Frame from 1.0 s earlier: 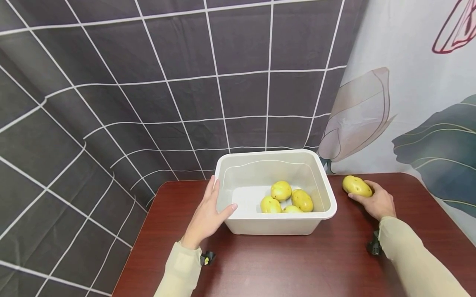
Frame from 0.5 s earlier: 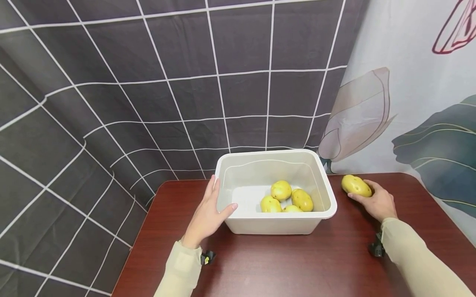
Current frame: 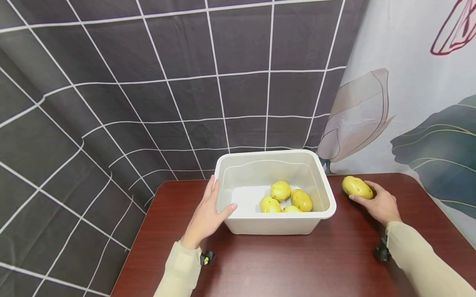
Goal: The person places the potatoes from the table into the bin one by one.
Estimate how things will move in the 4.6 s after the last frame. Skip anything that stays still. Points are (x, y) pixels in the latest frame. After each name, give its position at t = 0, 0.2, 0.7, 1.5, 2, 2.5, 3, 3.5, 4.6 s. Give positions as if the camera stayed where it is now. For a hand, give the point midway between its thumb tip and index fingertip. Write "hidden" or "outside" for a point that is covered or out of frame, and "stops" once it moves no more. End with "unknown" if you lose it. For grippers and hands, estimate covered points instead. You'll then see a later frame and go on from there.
large yellow potato: (357, 187) (359, 188) (360, 190) (366, 187) (366, 182) (364, 177) (359, 173) (353, 170) (330, 164)
right hand: (363, 189) (365, 189) (366, 191) (373, 189) (373, 185) (371, 179) (367, 176) (360, 172) (335, 167)

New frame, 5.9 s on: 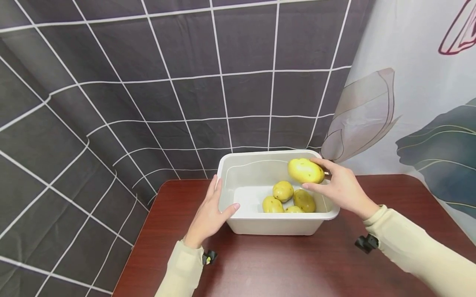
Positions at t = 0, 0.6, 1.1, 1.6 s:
large yellow potato: (306, 171) (300, 177) (297, 182) (286, 199)
right hand: (310, 173) (304, 179) (302, 183) (303, 183)

